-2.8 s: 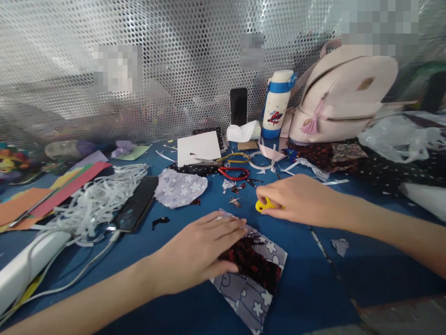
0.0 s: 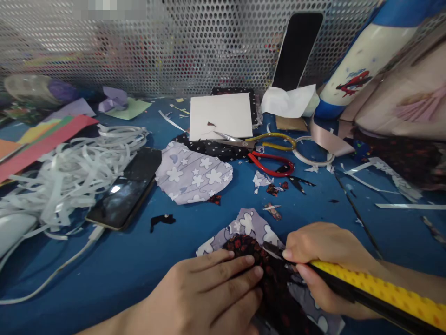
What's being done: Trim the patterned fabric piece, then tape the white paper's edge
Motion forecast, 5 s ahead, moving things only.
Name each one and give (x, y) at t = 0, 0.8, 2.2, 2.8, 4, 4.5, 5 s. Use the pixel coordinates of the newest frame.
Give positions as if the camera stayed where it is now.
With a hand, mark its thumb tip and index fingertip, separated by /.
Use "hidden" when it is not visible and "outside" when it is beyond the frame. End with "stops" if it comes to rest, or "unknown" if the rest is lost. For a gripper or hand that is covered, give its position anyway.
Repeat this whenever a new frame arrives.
yellow and black utility knife: (352, 285) (365, 289) (374, 272) (381, 270) (389, 254) (391, 275) (391, 257)
left hand: (260, 329)/(263, 291) (259, 326)/(262, 292) (262, 323)/(264, 289) stops
right hand: (294, 263)/(300, 271) (304, 267)/(311, 279) (316, 263)/(314, 266) (312, 265)/(316, 273) (322, 257)/(332, 265) (320, 266)/(338, 276) (324, 252)/(338, 265)

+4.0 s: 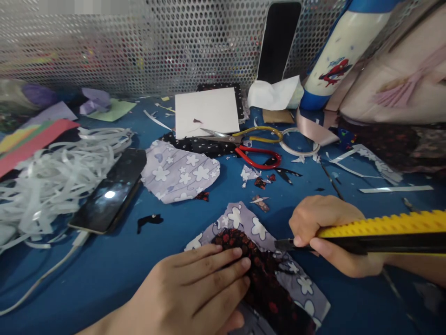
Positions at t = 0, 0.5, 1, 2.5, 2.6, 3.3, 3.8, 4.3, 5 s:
yellow and black utility knife: (362, 235) (365, 256) (365, 238) (373, 243) (374, 234) (381, 237) (359, 263) (352, 268) (353, 290)
left hand: (247, 313)/(251, 281) (247, 311)/(251, 281) (247, 310)/(253, 280) (241, 305)/(252, 281) (240, 306)/(251, 282) (245, 312)/(252, 285) stops
right hand: (302, 244)/(313, 252) (302, 254)/(319, 262) (305, 239)/(319, 251) (312, 245)/(324, 255) (312, 243)/(327, 254) (312, 236)/(325, 250) (292, 257)/(292, 257) (293, 261)/(294, 268) (295, 264)/(308, 275)

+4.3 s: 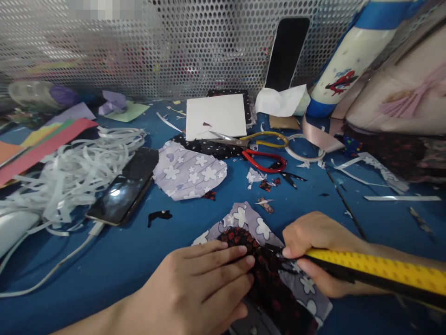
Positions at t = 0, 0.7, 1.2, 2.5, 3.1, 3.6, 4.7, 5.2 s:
yellow and black utility knife: (355, 268) (356, 291) (362, 257) (358, 273) (343, 261) (357, 274) (280, 211) (228, 215)
purple floral fabric piece with dark red patch: (262, 271) (262, 271) (262, 270) (262, 270) (262, 270) (264, 272) (267, 305) (264, 314)
left hand: (249, 303)/(256, 280) (249, 303)/(254, 282) (249, 304)/(257, 281) (250, 304)/(257, 281) (249, 305)/(255, 280) (247, 303)/(256, 280) (250, 331)/(261, 289) outside/(261, 292)
right hand: (297, 260)/(298, 266) (298, 264)/(311, 275) (303, 249)/(305, 258) (303, 261)/(307, 269) (295, 258)/(290, 252) (292, 258)/(293, 264) (239, 182)/(247, 197) (183, 201)/(185, 210)

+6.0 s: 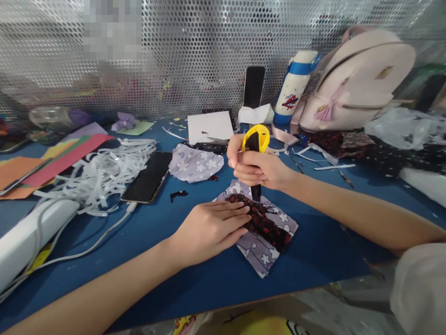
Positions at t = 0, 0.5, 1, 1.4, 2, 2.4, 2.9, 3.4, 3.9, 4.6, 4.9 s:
yellow and black utility knife: (255, 160) (255, 162) (249, 164) (261, 161) (248, 171) (231, 175) (252, 163) (253, 171) (260, 164) (265, 147) (262, 147)
left hand: (246, 230)/(253, 218) (248, 229)/(253, 219) (247, 228)/(253, 219) (247, 228)/(252, 220) (248, 229)/(253, 220) (248, 228)/(253, 220) (247, 228)/(254, 219) (247, 230)/(254, 221) (247, 231)/(254, 222) (247, 229)/(256, 219) (236, 249)/(252, 193)
right hand: (233, 160)/(237, 163) (233, 167)/(239, 168) (229, 162)/(231, 159) (239, 165)/(246, 164) (228, 178)/(229, 178) (217, 187)/(216, 188) (235, 167)/(240, 164) (233, 181)/(235, 180) (239, 173)/(247, 173) (244, 142)/(249, 142) (245, 138)/(249, 137)

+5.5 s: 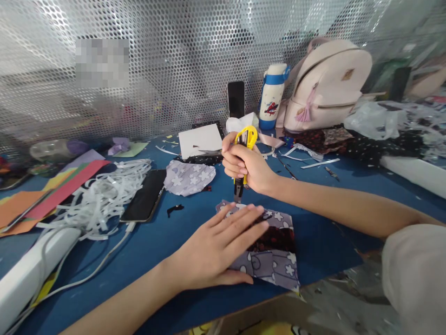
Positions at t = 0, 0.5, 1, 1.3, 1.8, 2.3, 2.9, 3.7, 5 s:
yellow and black utility knife: (242, 162) (242, 166) (235, 173) (238, 172) (237, 176) (235, 177) (242, 167) (242, 171) (232, 176)
purple floral fabric piece with dark red patch: (259, 242) (258, 245) (251, 227) (252, 228) (252, 229) (253, 229) (253, 227) (259, 234) (256, 241)
left hand: (256, 282)/(265, 225) (267, 296)/(281, 276) (248, 259)/(272, 250) (252, 265)/(275, 254) (248, 258)/(272, 243) (245, 257)/(271, 243) (232, 226)/(245, 219) (223, 208)/(228, 210) (213, 214)/(217, 219)
right hand: (225, 151)/(228, 150) (220, 159)/(225, 163) (213, 169)/(214, 176) (215, 170)/(214, 171) (218, 178)/(218, 177) (217, 183)/(216, 181) (222, 167)/(225, 164) (220, 169)/(224, 165) (213, 167)/(216, 168)

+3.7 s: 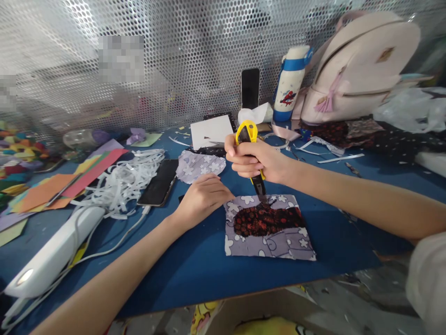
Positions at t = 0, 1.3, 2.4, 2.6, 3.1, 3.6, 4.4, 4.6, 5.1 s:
yellow and black utility knife: (253, 160) (243, 165) (230, 174) (228, 177) (221, 177) (229, 173) (226, 172) (226, 170) (228, 166)
purple floral fabric piece with dark red patch: (268, 225) (264, 232) (263, 232) (263, 232) (262, 234) (261, 234) (262, 225) (262, 224) (260, 229)
left hand: (231, 197)/(237, 200) (222, 203)/(225, 208) (227, 238)/(240, 196) (227, 239)/(238, 200) (225, 217)/(228, 204) (228, 211)/(230, 210) stops
right hand: (231, 158)/(235, 153) (224, 154)/(227, 156) (211, 169)/(217, 171) (208, 175)/(213, 173) (198, 170)/(203, 167) (210, 164)/(215, 160) (205, 160)/(212, 157) (204, 161)/(213, 157) (210, 159)/(215, 159)

